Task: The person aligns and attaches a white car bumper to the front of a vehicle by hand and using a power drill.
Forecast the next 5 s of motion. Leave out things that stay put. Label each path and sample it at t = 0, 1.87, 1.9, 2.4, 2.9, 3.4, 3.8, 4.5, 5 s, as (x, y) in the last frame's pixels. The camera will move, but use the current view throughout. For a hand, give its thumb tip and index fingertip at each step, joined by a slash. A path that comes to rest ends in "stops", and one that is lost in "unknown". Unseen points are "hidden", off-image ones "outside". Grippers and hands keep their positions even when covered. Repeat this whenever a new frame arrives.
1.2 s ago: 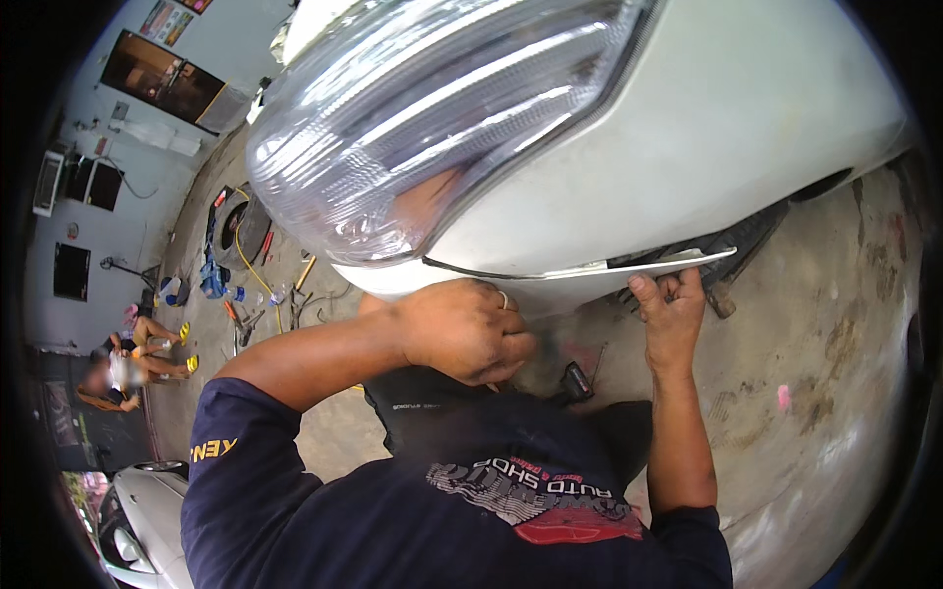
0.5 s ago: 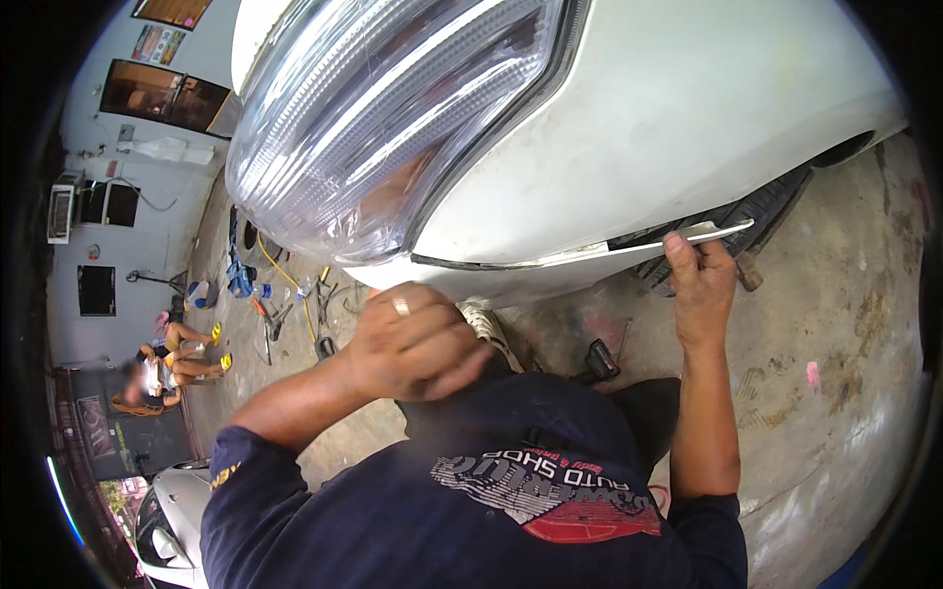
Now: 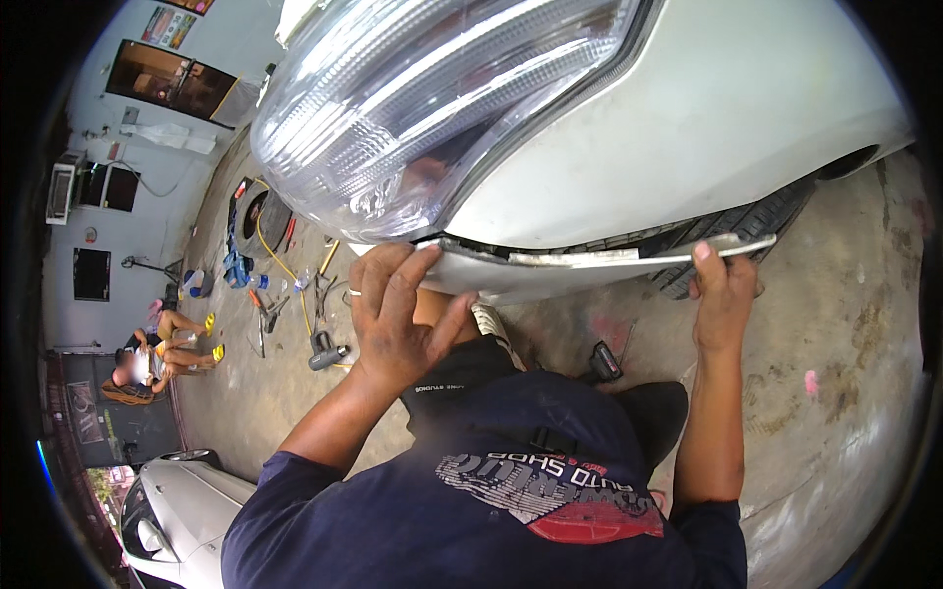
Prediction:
white car bumper: (516, 280) (519, 322) (519, 321) (529, 307) (523, 301) (506, 267) (527, 273) stops
left hand: (465, 293)/(437, 248) (464, 304)/(472, 300) (464, 301)/(473, 296) (489, 280)/(486, 281) (466, 289)/(469, 251) (497, 375)/(525, 355) (490, 316)/(516, 285) (481, 301)/(517, 265) (478, 293)/(512, 258)
right hand: (695, 241)/(694, 256) (680, 286)/(681, 288) (680, 280)/(681, 283) (685, 259)/(684, 262) (694, 234)/(687, 229) (704, 210)/(692, 225) (709, 215)/(698, 228) (718, 216)/(714, 250) (681, 232)/(692, 258)

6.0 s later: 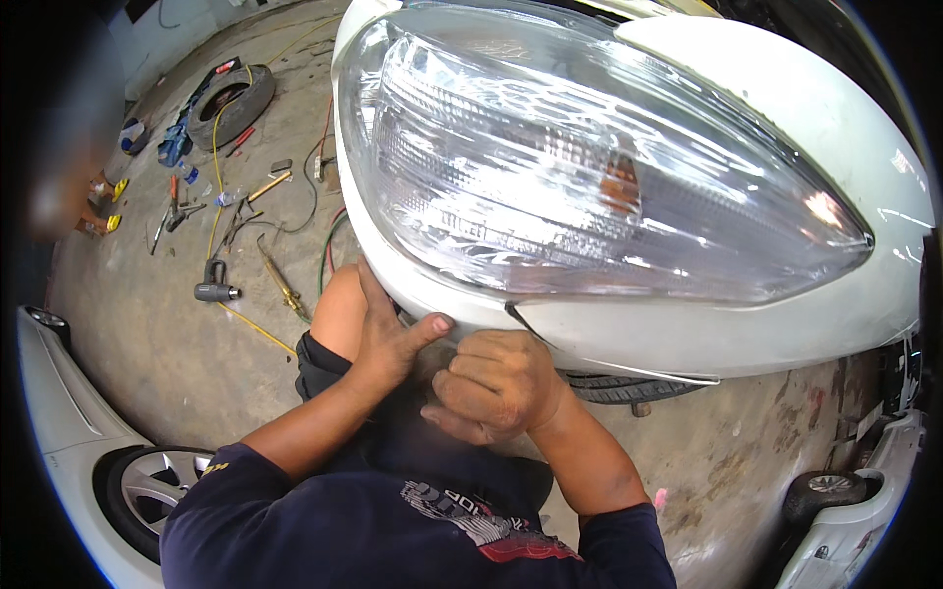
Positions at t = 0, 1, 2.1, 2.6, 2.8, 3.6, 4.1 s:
white car bumper: (479, 314) (481, 325) (477, 329) (427, 316) (414, 318) (402, 317) (470, 319)
cordless power drill: (487, 425) (487, 425) (487, 425) (487, 425) (487, 425) (487, 425) (456, 425)
left hand: (442, 328)/(370, 250) (452, 310)/(383, 243) (478, 309)/(367, 237) (392, 275)/(362, 239) (360, 262)/(353, 224) (326, 238)/(333, 210) (357, 240)/(350, 208)
right hand: (433, 402)/(466, 397) (489, 404)/(497, 334) (495, 409)/(487, 346) (534, 426)/(526, 418) (534, 439)/(533, 434) (511, 423)/(518, 409) (422, 417)/(421, 404)

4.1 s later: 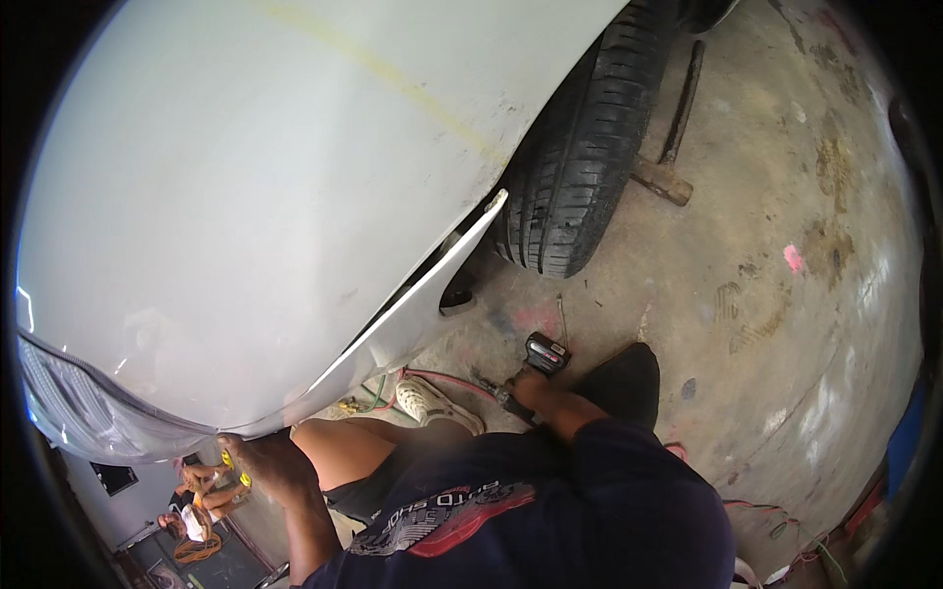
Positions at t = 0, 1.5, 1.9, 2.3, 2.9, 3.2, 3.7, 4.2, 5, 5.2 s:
white car bumper: (376, 346) (338, 378) (352, 383) (374, 384) (351, 392) (350, 393) (347, 395) (356, 393) (361, 383) (363, 380)
cordless power drill: (528, 380) (279, 558) (287, 553) (288, 554) (308, 566) (312, 564) (311, 564) (330, 577) (316, 547) (292, 558)
left hand: (215, 438)/(226, 399) (266, 411)/(242, 411) (298, 430)/(248, 414) (300, 421)/(301, 366) (295, 431)/(294, 374) unknown
right hand: (510, 389)/(502, 379) (408, 553)/(381, 521) (410, 553)/(389, 526) (407, 561)/(393, 535) (401, 573)/(387, 552) (404, 573)/(393, 553) (403, 571)/(395, 552) (422, 557)/(425, 538) (421, 527)/(420, 505) (388, 566)/(370, 542)

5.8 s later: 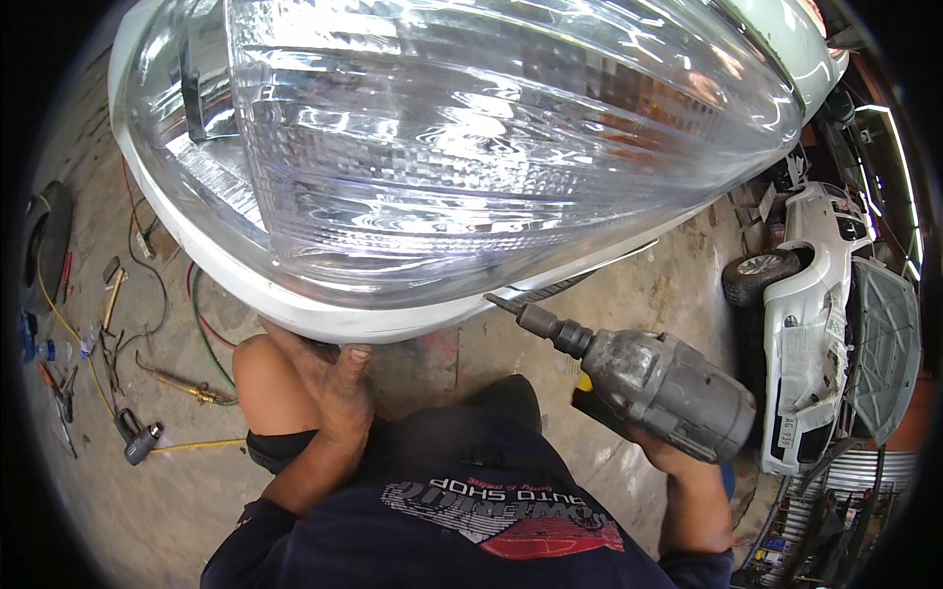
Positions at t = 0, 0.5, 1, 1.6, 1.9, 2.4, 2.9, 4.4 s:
white car bumper: (383, 324) (387, 314) (388, 308) (383, 297) (371, 296) stops
cordless power drill: (656, 390) (538, 454) (638, 429) (565, 390) (545, 377) (542, 376) (538, 369) (550, 365)
left hand: (363, 344)/(269, 292) (354, 340)/(272, 282) (351, 342)/(266, 285) (265, 334)/(231, 302) (247, 336)/(198, 316) unknown
right hand: (606, 407)/(604, 370) (538, 448)/(542, 413) (585, 439)/(586, 411) (558, 399)/(558, 389) (535, 385)/(536, 385) (537, 382)/(538, 384) (523, 370)/(526, 368) (540, 387)/(547, 372)

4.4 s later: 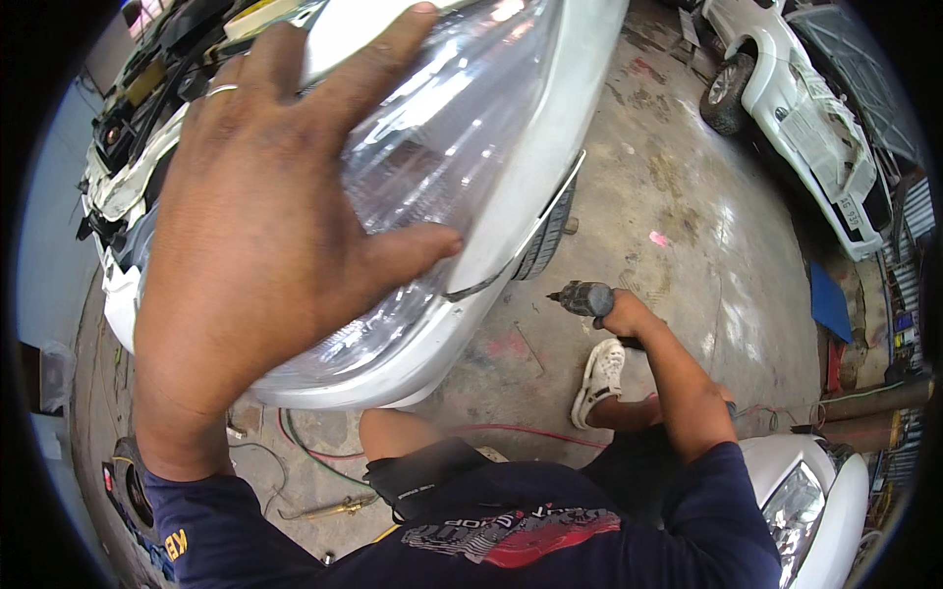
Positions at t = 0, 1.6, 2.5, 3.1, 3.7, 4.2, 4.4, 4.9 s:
white car bumper: (413, 368) (413, 368) (413, 368) (392, 337) (409, 350) (441, 354) (455, 354) (441, 351)
cordless power drill: (592, 303) (587, 350) stops
right hand: (600, 326)/(599, 309) (531, 314)/(528, 312) (528, 237)/(519, 221) (513, 268)/(526, 249) (505, 344)/(452, 300) (510, 355)/(459, 309) (501, 349)/(451, 306) (471, 316)/(488, 298)

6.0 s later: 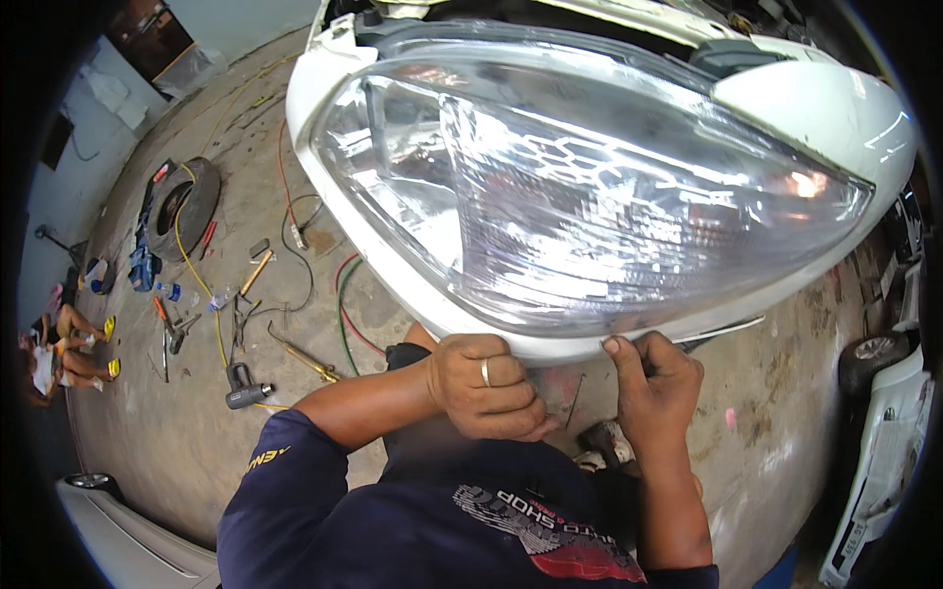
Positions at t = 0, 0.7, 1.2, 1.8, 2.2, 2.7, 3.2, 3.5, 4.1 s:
white car bumper: (530, 348) (409, 313) (418, 306) (461, 331) (539, 343) (563, 340) (592, 350) (564, 336) (583, 350)
small screw: hidden hidden hidden hidden hidden (628, 376) (600, 360) (583, 351) (571, 339)
left hand: (551, 403)/(528, 404) (567, 387)/(534, 393) (507, 405)/(503, 398) (569, 397)/(566, 393) (571, 366)/(586, 357) (567, 351)/(573, 354) (564, 345)/(585, 334) (563, 353)/(582, 341) (555, 346)/(578, 341)
right hand: (611, 339)/(630, 369) (621, 339)/(628, 363) (621, 336)/(626, 363) (607, 339)/(621, 374) (597, 352)/(607, 370) (635, 386)/(629, 367) (610, 374)/(627, 365) (587, 365)/(605, 358) (586, 397)/(614, 368)

